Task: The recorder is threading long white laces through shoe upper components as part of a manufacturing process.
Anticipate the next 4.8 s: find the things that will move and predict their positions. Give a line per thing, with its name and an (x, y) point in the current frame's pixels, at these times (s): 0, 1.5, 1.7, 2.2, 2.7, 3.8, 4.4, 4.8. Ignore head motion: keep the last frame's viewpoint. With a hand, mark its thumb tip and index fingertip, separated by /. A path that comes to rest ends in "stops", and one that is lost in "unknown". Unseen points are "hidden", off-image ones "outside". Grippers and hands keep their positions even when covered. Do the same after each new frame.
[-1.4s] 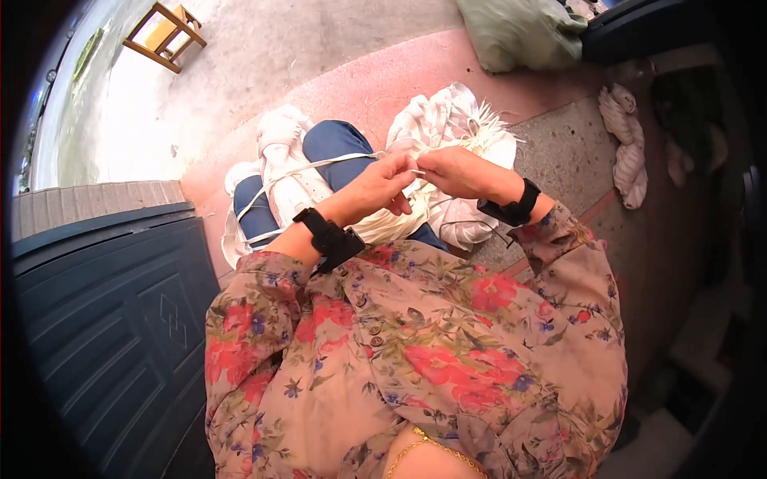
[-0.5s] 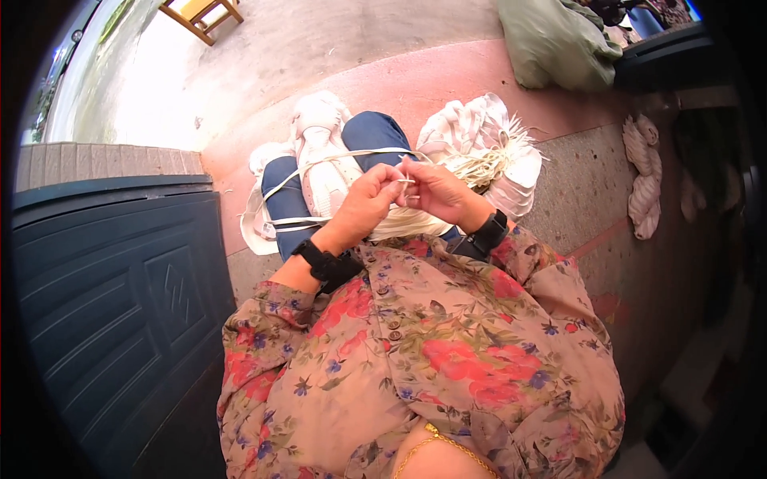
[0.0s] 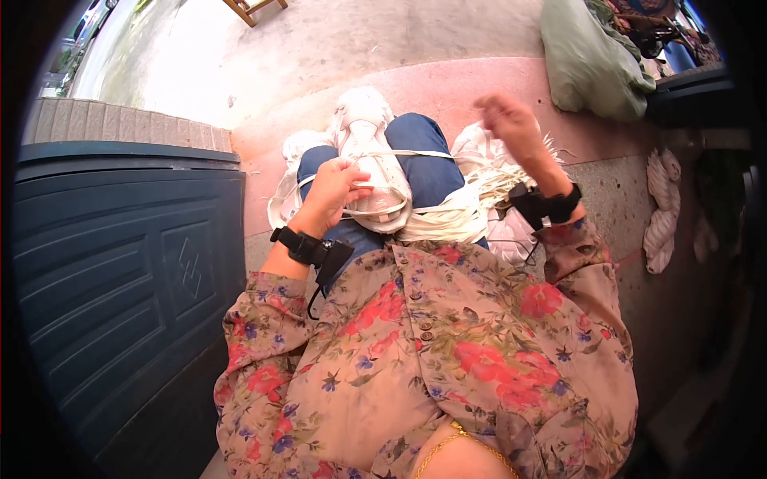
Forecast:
long white shoelace: (383, 153) (297, 134) (371, 154) (377, 150) (370, 152) (367, 155) (366, 156) (363, 160)
left hand: (360, 167)/(364, 168) (166, 146)/(165, 131) (352, 166)/(350, 159) (373, 170)/(369, 170) (338, 172)/(340, 165) (344, 157)/(341, 161) (358, 158)/(348, 158) (356, 175)/(352, 172)
right hand: (483, 109)/(473, 108) (385, 165)/(395, 160) (396, 160)/(396, 159) (387, 171)/(382, 161) (360, 180)/(361, 172) (383, 122)/(375, 138) (375, 155)/(377, 167) (363, 167)/(371, 168)

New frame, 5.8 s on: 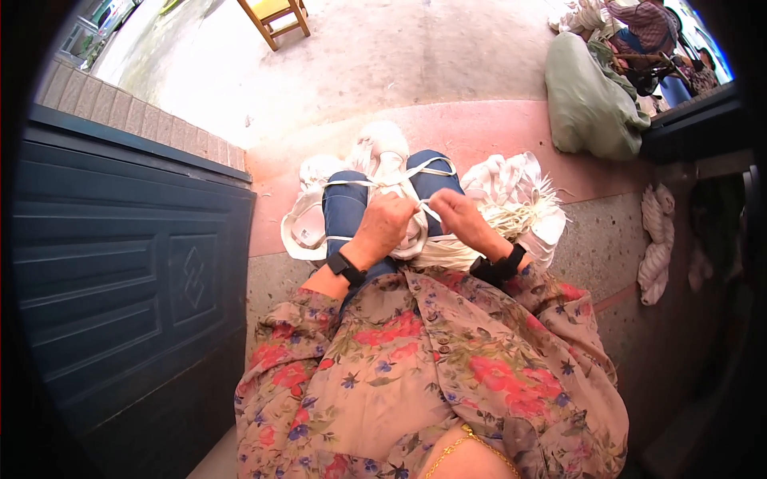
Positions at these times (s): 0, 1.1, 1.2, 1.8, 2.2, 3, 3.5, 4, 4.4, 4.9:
long white shoelace: (395, 180) (394, 180) (396, 180) (409, 172) (469, 137) (453, 138) (454, 164) (438, 145) (416, 125) (421, 177)
left hand: (415, 221)/(422, 215) (394, 196)/(394, 206) (393, 194)/(394, 203) (377, 181)/(375, 179) (374, 169)/(379, 158) (395, 167)/(395, 155) (410, 170)/(411, 159) (402, 174)/(407, 157) (406, 174)/(407, 156) (368, 176)/(366, 176)
right hand: (435, 202)/(432, 208) (393, 187)/(389, 189) (392, 186)/(388, 189) (436, 104)/(418, 118) unknown

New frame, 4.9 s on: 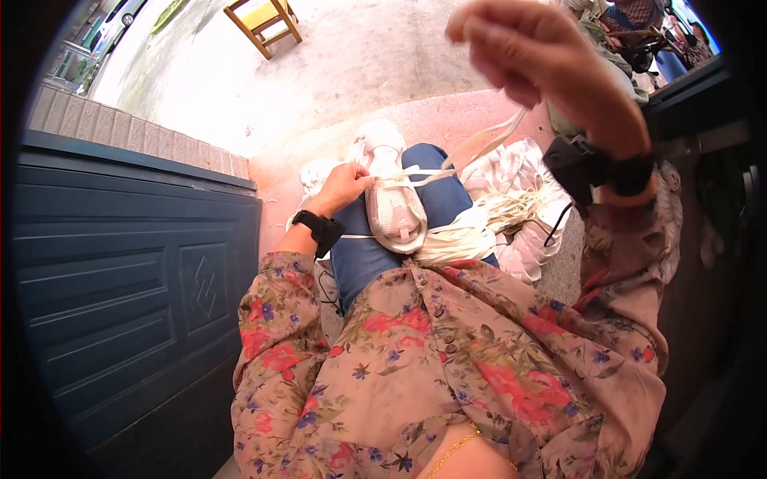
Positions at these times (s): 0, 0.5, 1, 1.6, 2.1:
long white shoelace: (419, 175) (397, 180) (405, 180) (382, 188) (390, 148)
right hand: (470, 32)/(448, 50) (410, 194)/(413, 193) (377, 262)/(379, 255) (379, 169)/(351, 169) (238, 218)/(222, 206)

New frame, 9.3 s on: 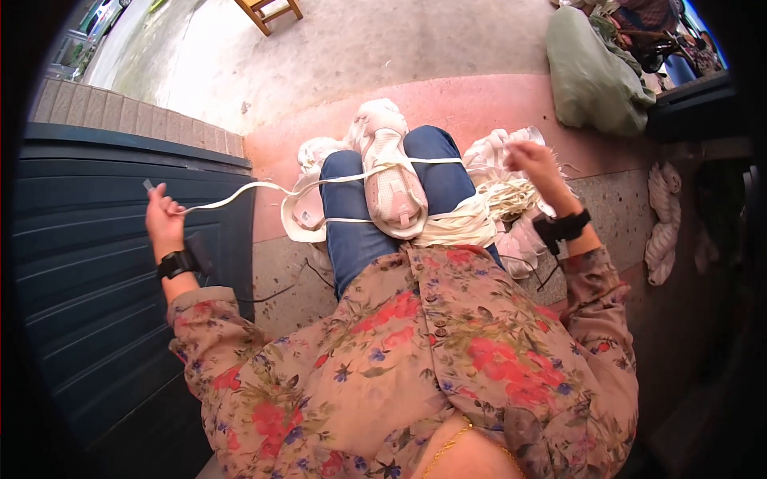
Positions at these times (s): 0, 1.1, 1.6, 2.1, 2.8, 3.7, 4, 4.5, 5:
long white shoelace: (386, 166) (383, 169) (391, 165) (389, 167) (395, 168) (448, 155) (405, 168) (389, 168) (383, 167)
left hand: (152, 189)/(164, 183) (360, 178)/(358, 181) (372, 179)/(371, 177) (382, 189)/(371, 184) (388, 160)/(380, 156) (402, 156)/(399, 155) (356, 166)/(358, 157) (356, 160)/(357, 145) (356, 162)/(357, 149)
right hand: (511, 149)/(504, 149) (404, 169)/(409, 166) (403, 171)/(415, 174) (410, 177)/(415, 175) (408, 178)/(409, 174) unknown

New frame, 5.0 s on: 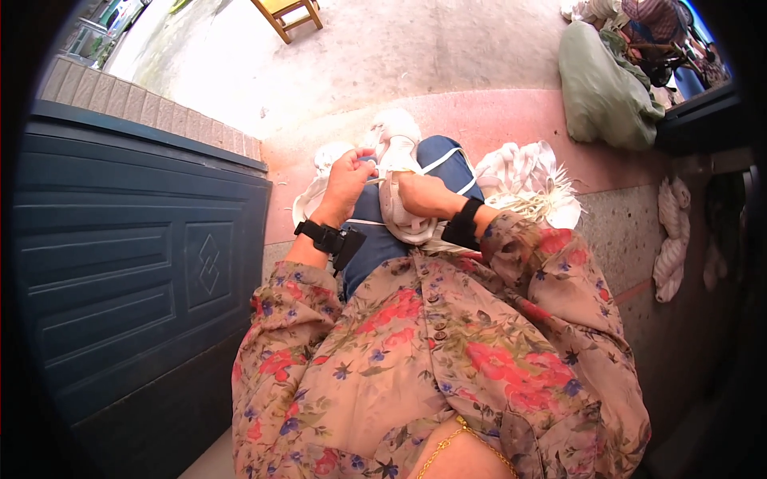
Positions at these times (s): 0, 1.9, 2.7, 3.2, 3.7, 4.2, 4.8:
long white shoelace: (398, 172) (438, 124) (456, 156) (406, 172) (396, 174) (401, 179) (399, 182)
left hand: (373, 166)/(374, 154) (415, 208)/(418, 204) (455, 210)/(448, 204) (197, 192)/(210, 190) (142, 187)/(149, 177) (377, 197)/(378, 201) (376, 192)/(373, 194)
right hand: (406, 194)/(411, 197) (690, 65)/(691, 68) (698, 87)/(698, 96) (676, 157)/(673, 164) (589, 135)/(585, 129) (433, 178)/(435, 184) (429, 187)/(427, 186)

